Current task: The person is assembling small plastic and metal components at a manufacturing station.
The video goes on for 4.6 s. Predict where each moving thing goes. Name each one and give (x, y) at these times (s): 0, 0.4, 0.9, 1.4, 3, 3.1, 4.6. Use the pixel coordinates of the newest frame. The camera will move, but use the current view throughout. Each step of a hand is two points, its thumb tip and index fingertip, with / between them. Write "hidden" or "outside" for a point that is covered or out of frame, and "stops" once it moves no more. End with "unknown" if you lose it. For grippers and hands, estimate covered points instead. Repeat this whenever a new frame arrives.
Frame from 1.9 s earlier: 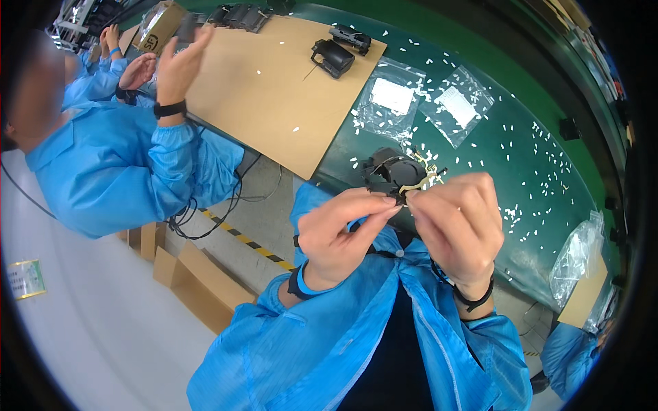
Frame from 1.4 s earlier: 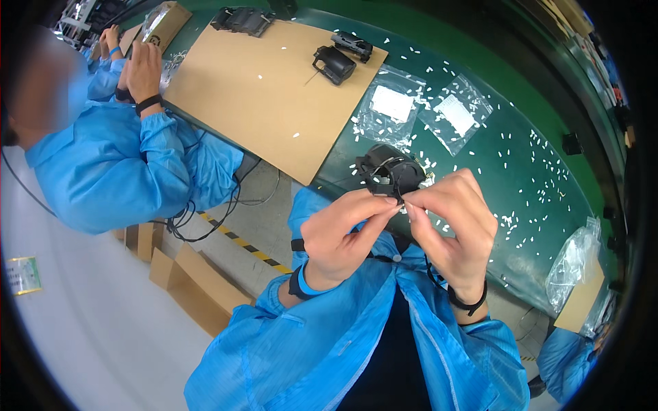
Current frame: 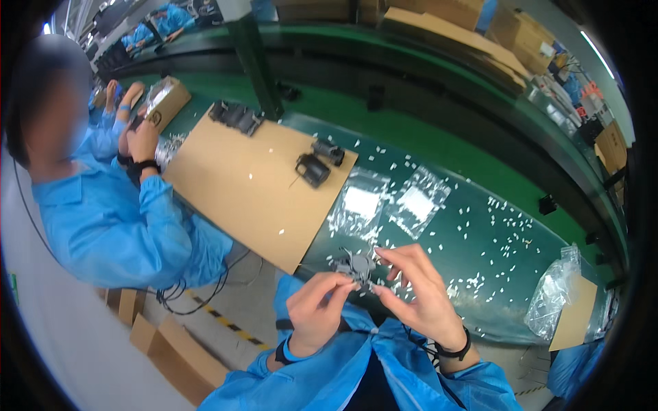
black plastic housing with wires: (358, 267) (457, 202) hidden hidden (524, 210) stops
left hand: (353, 283)/(349, 276) (368, 275)/(370, 263) (340, 265)/(346, 249) (345, 267)/(353, 255) (309, 276)/(319, 271) (309, 275)/(319, 269) (364, 269)/(366, 263)
right hand: (381, 288)/(378, 257) (476, 188)/(466, 177) (508, 153)/(516, 138) (407, 236)/(406, 228) (425, 222)/(424, 216) (421, 226)/(420, 220) (373, 277)/(368, 261)

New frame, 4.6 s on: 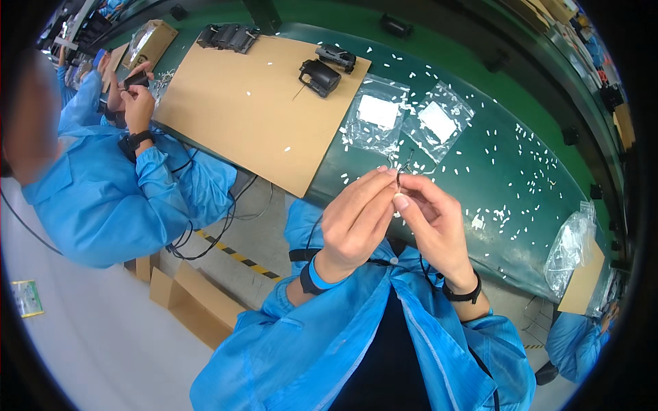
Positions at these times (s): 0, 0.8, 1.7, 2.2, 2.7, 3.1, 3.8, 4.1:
black plastic housing with wires: (336, 57) (336, 57) (336, 57) (336, 57) (346, 54) (342, 62) (380, 137) (371, 168)
small thin ribbon cable: (400, 177) (402, 177) (389, 188) (392, 183) (407, 186) (404, 185) (434, 234) (398, 245)
left hand: (388, 191)/(391, 182) (382, 190)/(386, 177) (380, 200)/(380, 186) (360, 130)/(346, 97) (354, 62)/(333, 20) (349, 77)/(331, 30) (372, 165)/(303, 69) (350, 165)/(323, 101)
right hand: (398, 200)/(392, 181) (404, 190)/(400, 182) (399, 199)/(397, 186) (409, 188)/(413, 185) (427, 191)/(433, 188) (419, 194)/(425, 191) (433, 224)/(442, 222) (397, 241)/(407, 238)

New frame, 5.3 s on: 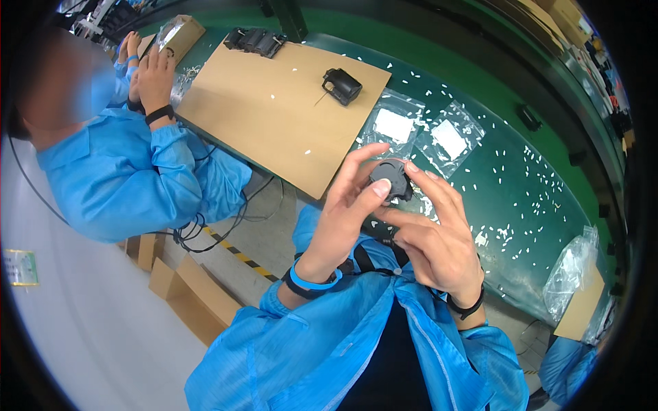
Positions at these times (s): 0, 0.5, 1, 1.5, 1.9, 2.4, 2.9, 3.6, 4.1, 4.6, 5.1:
black plastic housing with wires: (390, 182) (387, 204) (388, 203) (360, 212) (368, 216) (375, 212) (383, 212) (378, 208) (387, 226) (387, 241) (387, 233)
small thin ribbon cable: hidden (400, 210) (438, 224) (441, 234) (427, 223) (419, 218) (430, 211) (416, 207) (414, 220) (406, 223) hidden
left hand: (382, 180)/(386, 145) (363, 188)/(385, 164) (366, 234)/(389, 166) (311, 229)/(363, 171) (326, 241)/(369, 177) (337, 243)/(374, 173) (347, 216)/(371, 160) (333, 200)/(376, 162) (375, 240)/(388, 174) (392, 223)/(401, 206) (396, 219)/(399, 209)
right hand: (401, 239)/(409, 234) (412, 218)/(417, 211) (432, 223)/(441, 220) (428, 257)/(449, 265) (418, 249)/(436, 255) (416, 246)/(431, 243) (433, 216)/(444, 207) (415, 218)/(418, 206) (422, 217)/(430, 212) (418, 225)/(417, 217) (424, 226)/(414, 217)

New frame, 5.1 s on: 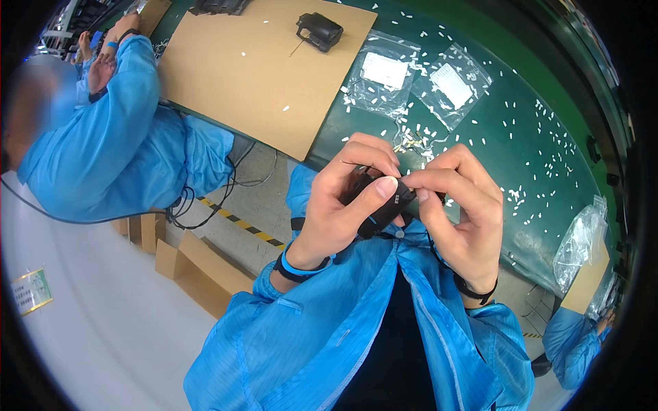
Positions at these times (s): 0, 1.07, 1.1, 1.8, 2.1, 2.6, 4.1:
black plastic housing with wires: (380, 202) (399, 198) (399, 198) (404, 203) (385, 169) (359, 153) (369, 150)
small thin ribbon cable: hidden hidden hidden hidden (405, 191) (371, 158) hidden
left hand: (391, 184)/(395, 171) (388, 201)/(390, 186) (387, 200)/(389, 186) (395, 223)/(392, 195) (382, 197)/(375, 188) (376, 191)/(383, 206) (379, 187)/(381, 183)
right hand: (427, 192)/(414, 181) (412, 200)/(413, 192) (411, 200)/(413, 193) (408, 210)/(415, 203) (417, 203)/(429, 204) (407, 192)/(415, 185) (400, 182)/(408, 170)

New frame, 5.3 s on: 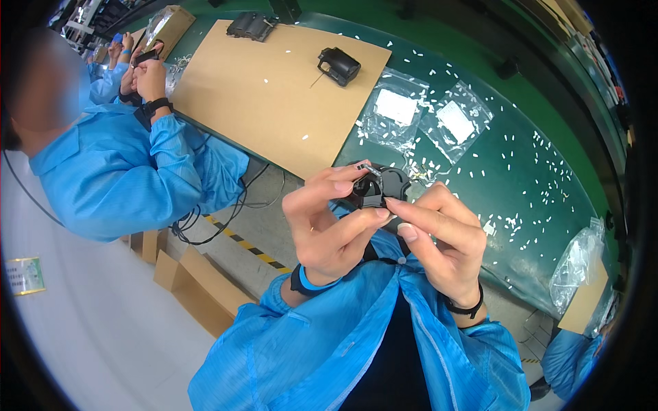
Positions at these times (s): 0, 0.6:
right hand: (400, 232)/(392, 203) (420, 216)/(413, 197)

